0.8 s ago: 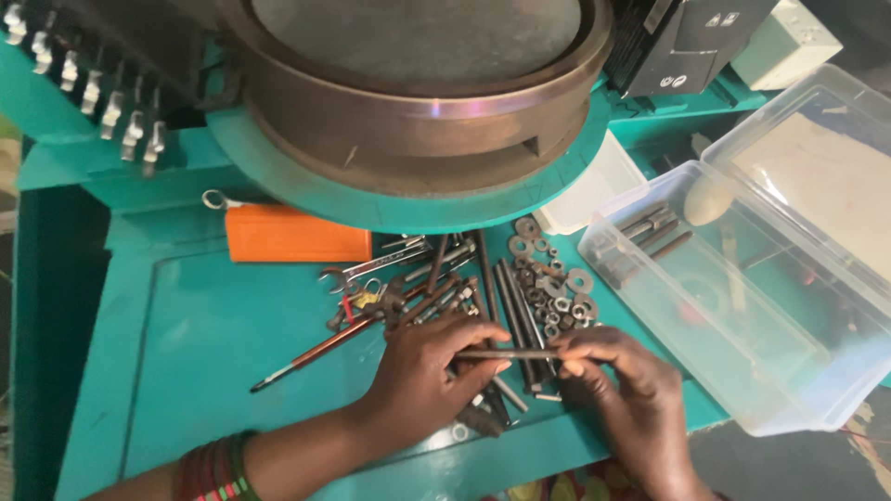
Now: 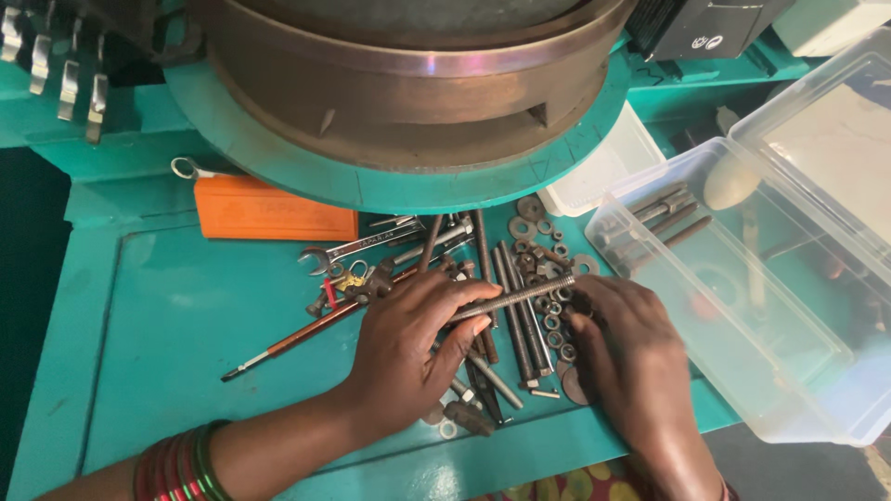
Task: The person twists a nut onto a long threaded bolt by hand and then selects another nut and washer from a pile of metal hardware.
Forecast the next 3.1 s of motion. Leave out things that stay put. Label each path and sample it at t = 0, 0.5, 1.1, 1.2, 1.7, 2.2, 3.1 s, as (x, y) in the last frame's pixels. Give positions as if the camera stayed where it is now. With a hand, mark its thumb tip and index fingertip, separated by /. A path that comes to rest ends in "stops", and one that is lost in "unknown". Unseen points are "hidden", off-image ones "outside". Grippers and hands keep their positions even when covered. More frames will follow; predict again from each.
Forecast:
long threaded bolt: (510, 298) (511, 303) (516, 305) (518, 304) (515, 304) (514, 306) (537, 340)
dark hex nut: hidden hidden (610, 317) (610, 317) (610, 317) (613, 314) (595, 335)
left hand: (485, 326)/(491, 292) (489, 327)/(491, 297) (490, 326)/(492, 301) (492, 326)/(494, 300) (491, 325)/(491, 300) (490, 326)/(492, 302) (502, 358)/(521, 329)
right hand: (579, 323)/(586, 282) (568, 326)/(563, 299) (627, 348)/(620, 327) (619, 355)/(615, 331) (644, 328)/(636, 300) (628, 322)/(630, 296) (600, 348)/(592, 318)

